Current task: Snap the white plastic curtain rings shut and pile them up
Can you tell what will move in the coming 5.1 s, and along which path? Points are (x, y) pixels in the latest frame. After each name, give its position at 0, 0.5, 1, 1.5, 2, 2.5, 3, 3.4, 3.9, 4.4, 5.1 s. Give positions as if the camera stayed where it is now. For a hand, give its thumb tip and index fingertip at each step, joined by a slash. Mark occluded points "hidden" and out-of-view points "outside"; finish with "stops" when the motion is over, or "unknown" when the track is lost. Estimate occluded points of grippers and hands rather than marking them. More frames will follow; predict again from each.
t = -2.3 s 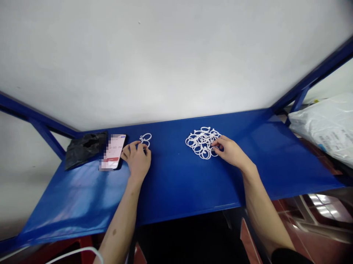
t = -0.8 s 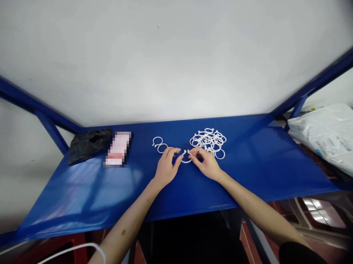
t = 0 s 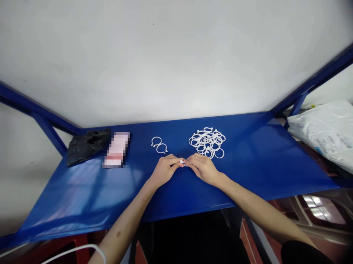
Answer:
white plastic curtain ring: (183, 162) (183, 163) (224, 136) (225, 146) stops
white plastic curtain ring: (162, 148) (162, 148) (163, 148) (164, 151) (165, 151) (185, 164) (186, 158) (187, 160) (188, 161) (224, 148) hidden
white plastic curtain ring: (157, 141) (157, 141) (157, 141) (157, 141) (157, 141) (157, 141) (157, 141) (157, 141) (157, 141) (157, 141) (167, 144)
left hand: (182, 162)/(185, 167) (184, 164)/(186, 167) (164, 155)/(170, 147) (167, 152)/(168, 148) (167, 152)/(169, 146) (180, 160)/(183, 157) (181, 159)/(181, 156) (183, 161)/(184, 159) (183, 160)/(185, 156) (161, 149)/(161, 144) (165, 150)/(167, 149)
right hand: (188, 165)/(183, 166) (187, 165)/(182, 165) (227, 134)/(226, 133) (230, 144)/(229, 143) (232, 141)/(230, 140) (188, 163)/(185, 159) (187, 163)/(186, 161) (188, 164)/(185, 164) (190, 160)/(186, 160) (220, 145)/(220, 147) (209, 146)/(208, 146)

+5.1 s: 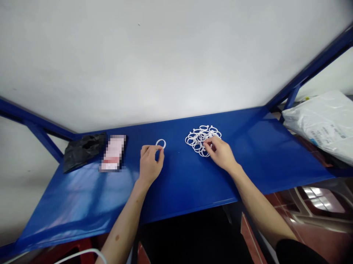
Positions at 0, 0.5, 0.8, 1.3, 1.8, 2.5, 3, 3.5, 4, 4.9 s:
white plastic curtain ring: (161, 144) (181, 166) (182, 159) (181, 162) (182, 163) (218, 140) hidden hidden hidden hidden
left hand: (161, 150)/(163, 149) (181, 161)/(181, 157) (179, 158)/(180, 156) (179, 161)/(183, 161) (180, 163)/(184, 162) (172, 155)/(168, 145) stops
right hand: (205, 144)/(204, 144) (185, 164)/(184, 162) (188, 159)/(183, 154) (187, 164)/(180, 162) (186, 164)/(180, 164) (223, 139)/(222, 138) (202, 146)/(199, 143) (180, 174)/(176, 164) stops

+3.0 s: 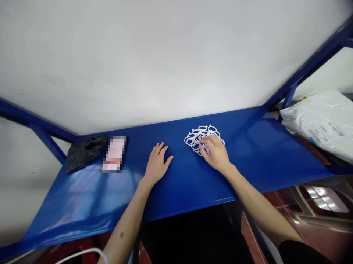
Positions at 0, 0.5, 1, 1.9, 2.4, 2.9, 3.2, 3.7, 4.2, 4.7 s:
white plastic curtain ring: hidden hidden hidden hidden hidden hidden (189, 146) (183, 153) (181, 156) (180, 159)
right hand: (200, 146)/(198, 143) (180, 174)/(175, 164) (180, 174)/(175, 163) (180, 174)/(175, 163) (180, 173)/(175, 163) (192, 151)/(190, 144) (192, 151)/(189, 151) (190, 156)/(186, 156) (186, 161)/(183, 161) (184, 163)/(183, 164)

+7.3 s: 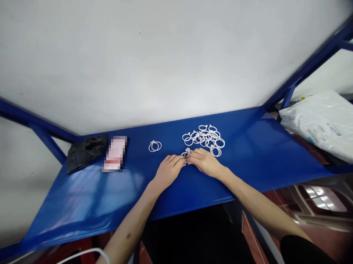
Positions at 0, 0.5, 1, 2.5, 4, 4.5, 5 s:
white plastic curtain ring: (186, 156) (184, 158) (183, 157) (169, 148) hidden hidden hidden
white plastic curtain ring: hidden hidden hidden (189, 156) (157, 146) hidden hidden
white plastic curtain ring: hidden hidden hidden hidden (200, 155) (189, 158) (185, 158)
left hand: (185, 164)/(187, 162) (183, 162)/(183, 165) (182, 160)/(184, 162) (171, 154)/(172, 153) (158, 151)/(162, 148) (187, 166)/(189, 163) (186, 165)/(185, 164)
right hand: (189, 161)/(187, 163) (187, 161)/(188, 164) (187, 159)/(186, 160) (187, 161)/(187, 154) (197, 155)/(204, 153) (192, 163)/(190, 160) (188, 163)/(187, 162)

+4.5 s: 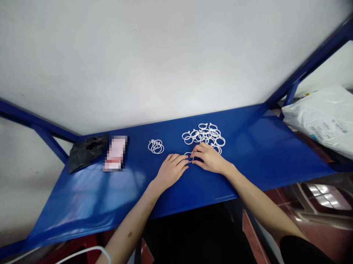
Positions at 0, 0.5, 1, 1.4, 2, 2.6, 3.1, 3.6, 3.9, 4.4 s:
white plastic curtain ring: (189, 157) (184, 156) (181, 157) (182, 157) (159, 147) hidden hidden hidden hidden hidden
pile of white curtain rings: (205, 136) (205, 136) (205, 136) (205, 136) (203, 136) (199, 140) (198, 141) (199, 138) stops
left hand: (187, 165)/(189, 162) (186, 164)/(185, 163) (185, 164)/(183, 164) (187, 163)/(185, 164) (163, 151)/(162, 149) (185, 163)/(187, 156) (185, 163)/(188, 156) (191, 166)/(190, 164) (185, 163)/(188, 161) (184, 164)/(189, 161)
right hand: (192, 161)/(190, 158) (187, 161)/(187, 160) (186, 161)/(184, 159) (187, 159)/(190, 161) (208, 140)/(212, 133) (199, 144)/(201, 145) (200, 142)/(200, 144) (186, 154)/(183, 154) (191, 154)/(186, 153) (189, 157)/(191, 157)

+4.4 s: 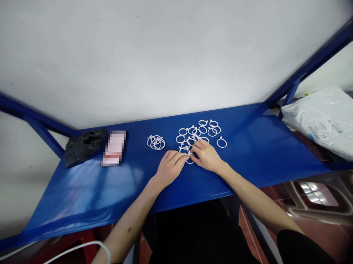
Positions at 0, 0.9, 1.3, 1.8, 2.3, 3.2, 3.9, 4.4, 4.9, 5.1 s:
white plastic curtain ring: hidden hidden hidden hidden (186, 153) (187, 156) (186, 153) (181, 159) (181, 156) (167, 145)
white plastic curtain ring: hidden (181, 153) (185, 152) (191, 149) (183, 150) (183, 157) (177, 155) stops
left hand: (184, 161)/(189, 158) (182, 158)/(183, 158) (186, 157)/(186, 157) (193, 153)/(192, 153) (186, 163)/(189, 162) (182, 161)/(181, 151) (181, 164)/(187, 155) (183, 166)/(182, 168) (178, 162)/(180, 165) (168, 151)/(169, 154)
right hand: (189, 154)/(191, 154) (194, 154)/(191, 153) (197, 153)/(192, 150) (203, 149)/(200, 149) (189, 163)/(186, 161) (190, 158)/(190, 162) (191, 159)/(185, 160) (187, 164)/(185, 166) (186, 161)/(179, 160) (184, 161)/(180, 155)

